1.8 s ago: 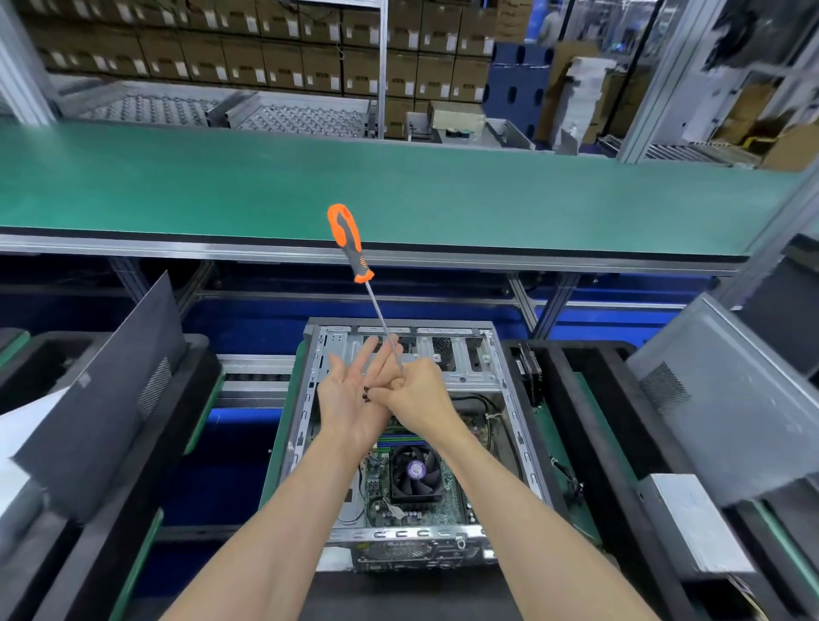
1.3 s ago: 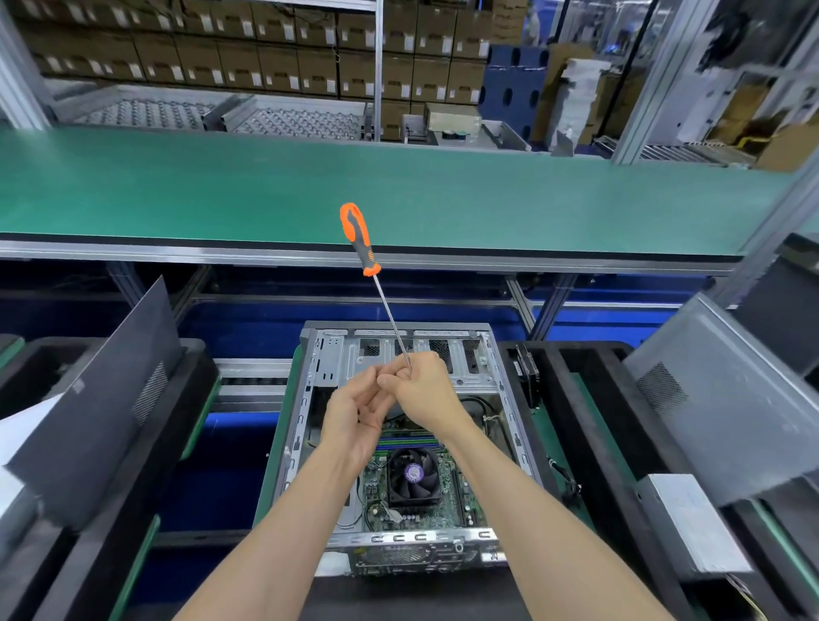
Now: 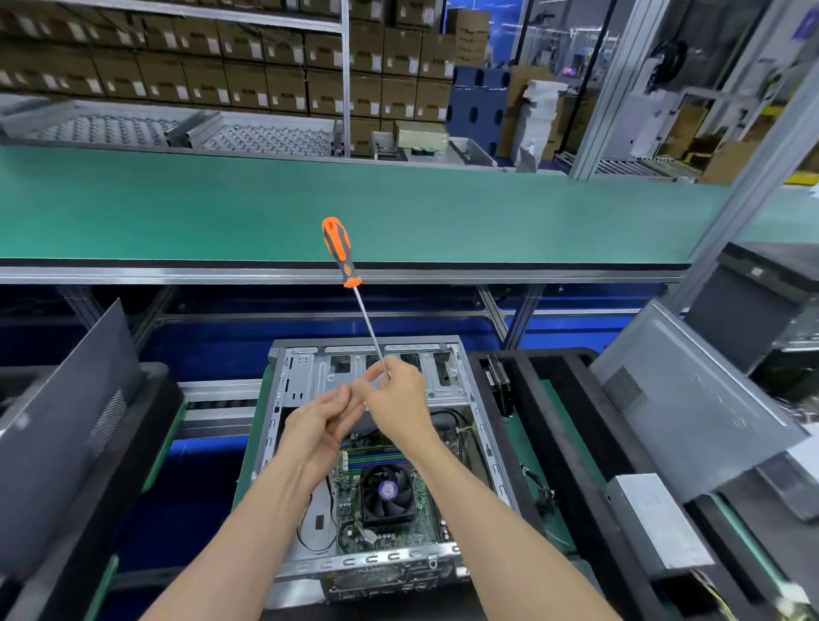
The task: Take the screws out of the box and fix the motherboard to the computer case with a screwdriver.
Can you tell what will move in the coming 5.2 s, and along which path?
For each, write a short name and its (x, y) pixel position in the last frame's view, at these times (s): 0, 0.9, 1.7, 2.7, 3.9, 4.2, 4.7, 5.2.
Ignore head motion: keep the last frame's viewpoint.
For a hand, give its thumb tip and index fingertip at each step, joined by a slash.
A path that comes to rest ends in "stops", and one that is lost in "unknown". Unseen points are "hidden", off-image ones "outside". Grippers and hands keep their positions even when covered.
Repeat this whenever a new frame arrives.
orange and gray screwdriver: (353, 283) (452, 315) (464, 326) (463, 323) (369, 350) (361, 357) (350, 368) (347, 375)
left hand: (348, 393)/(353, 390) (325, 427)/(338, 426) (320, 409)/(331, 406) (317, 406)/(326, 405) (359, 437)/(357, 434) (354, 440)/(350, 438) (352, 450)/(346, 450) (351, 450)/(344, 451)
right hand: (358, 376)/(367, 383) (379, 369)/(367, 391) (378, 364)/(363, 386) (376, 361)/(362, 380) (345, 392)/(355, 407) (337, 353)/(354, 351) (336, 351)/(348, 363) (331, 358)/(347, 371)

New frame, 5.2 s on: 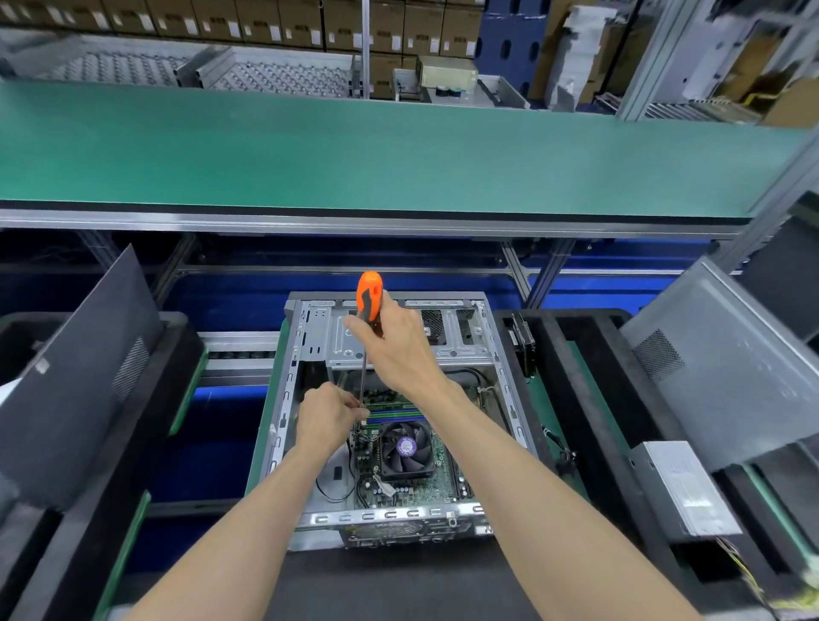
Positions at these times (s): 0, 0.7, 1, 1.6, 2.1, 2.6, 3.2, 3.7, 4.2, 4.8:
left hand: (368, 407)/(361, 407) (364, 413)/(361, 412) (363, 414)/(359, 415) (359, 413)/(355, 420) (359, 413)/(356, 419) (360, 415)/(355, 426) stops
right hand: (349, 312)/(366, 326) (346, 301)/(362, 296) (355, 311)/(366, 304) (353, 325)/(349, 307) (357, 324)/(347, 303) (353, 311)/(357, 297) (350, 322)/(354, 297) (353, 328)/(354, 299) (359, 315)/(362, 299) (357, 326)/(350, 304)

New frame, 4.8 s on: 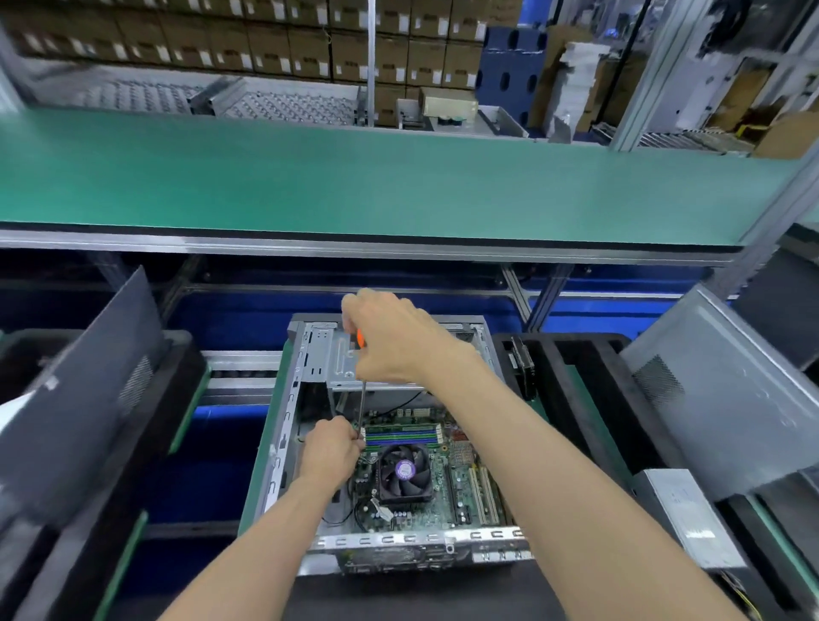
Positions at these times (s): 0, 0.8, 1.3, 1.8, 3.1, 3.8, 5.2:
left hand: (361, 438)/(355, 447) (361, 434)/(356, 442) (360, 436)/(356, 445) (361, 437)/(355, 447) (362, 436)/(353, 456) (338, 453)/(347, 449) (334, 459)/(354, 442)
right hand: (361, 348)/(354, 327) (362, 351)/(353, 326) (359, 346)/(351, 324) (352, 327)/(369, 319) (356, 348)/(351, 326) (359, 349)/(354, 325) (365, 342)/(363, 326)

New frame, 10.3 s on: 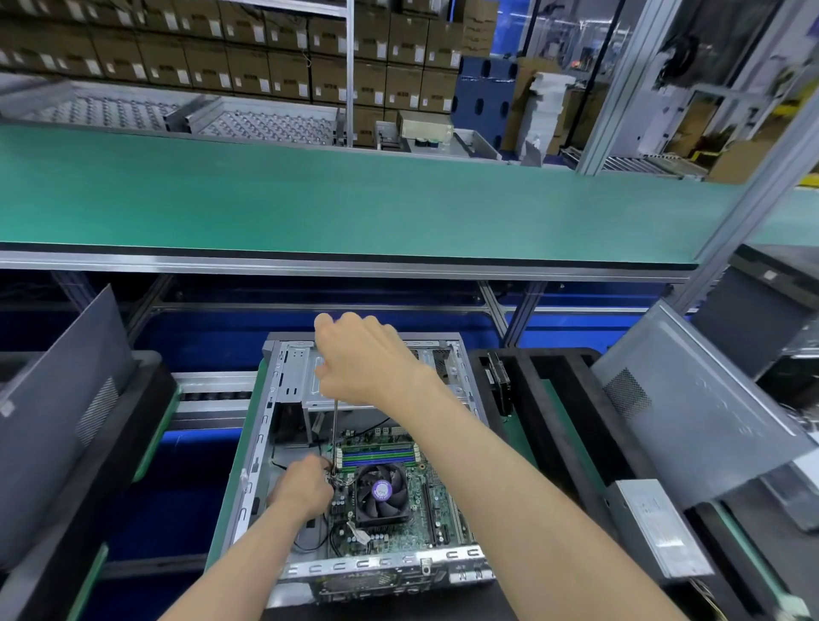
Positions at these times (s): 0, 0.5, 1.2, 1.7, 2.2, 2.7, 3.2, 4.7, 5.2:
orange and gray screwdriver: (335, 385) (344, 387) (340, 383) (345, 381) (402, 325) (419, 311) (414, 313) (395, 313) (394, 312)
handful of small black screws: hidden hidden hidden hidden (316, 452) (328, 456) (323, 468) hidden hidden
left hand: (311, 485)/(325, 458) (310, 484)/(327, 458) (311, 485)/(327, 461) (312, 448)/(321, 444) (326, 425)/(343, 410) (343, 458)/(360, 422) (342, 443)/(364, 429) (304, 417)/(312, 414) (296, 416)/(305, 411)
right hand: (329, 357)/(332, 341) (328, 343)/(346, 335) (335, 361)/(336, 339) (349, 367)/(339, 338) (396, 284)/(411, 259) (418, 261)/(440, 240) (413, 263)/(435, 244) (403, 267)/(428, 251) (405, 271)/(429, 253)

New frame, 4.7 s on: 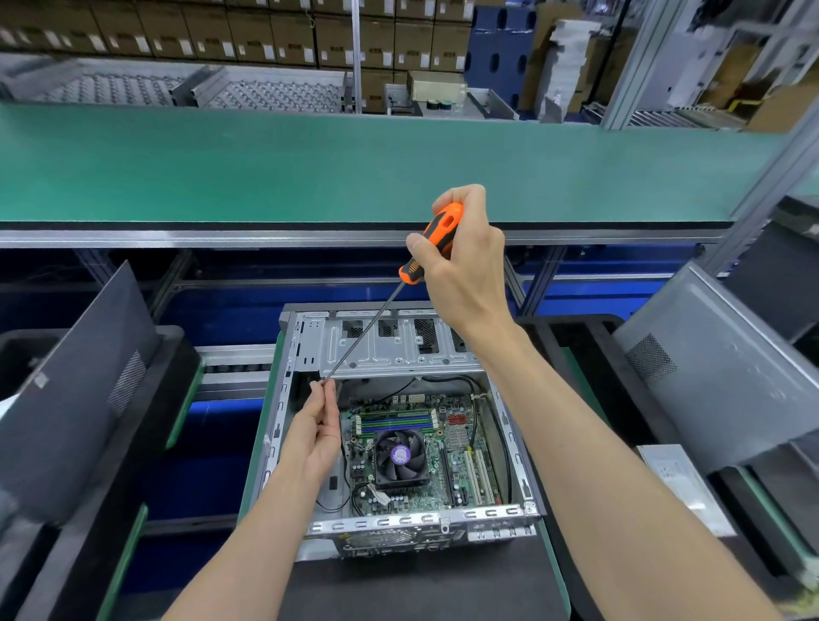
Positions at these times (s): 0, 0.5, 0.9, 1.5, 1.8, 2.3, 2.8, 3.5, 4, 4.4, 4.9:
orange and gray screwdriver: (408, 277) (407, 276) (415, 275) (450, 279) (472, 313) (485, 334) (485, 335) (477, 343) (467, 343) (456, 343) (460, 341)
left hand: (322, 385)/(329, 382) (314, 384)/(322, 380) (312, 382)/(323, 378) (335, 417)/(343, 417) (387, 414)/(393, 416) (406, 421)/(407, 405) (410, 428)/(407, 414) (411, 417)/(403, 417) (416, 415)/(409, 414) (421, 415)/(434, 417) (417, 410)/(437, 412)
right hand: (415, 228)/(441, 210) (418, 232)/(442, 211) (427, 242)/(450, 215) (454, 245)/(473, 211) (473, 282)/(485, 253) (480, 311)/(496, 286) (486, 313)/(500, 287) (475, 321)/(492, 294) (465, 325)/(476, 296) (458, 321)/(460, 305) (456, 304)/(471, 307)

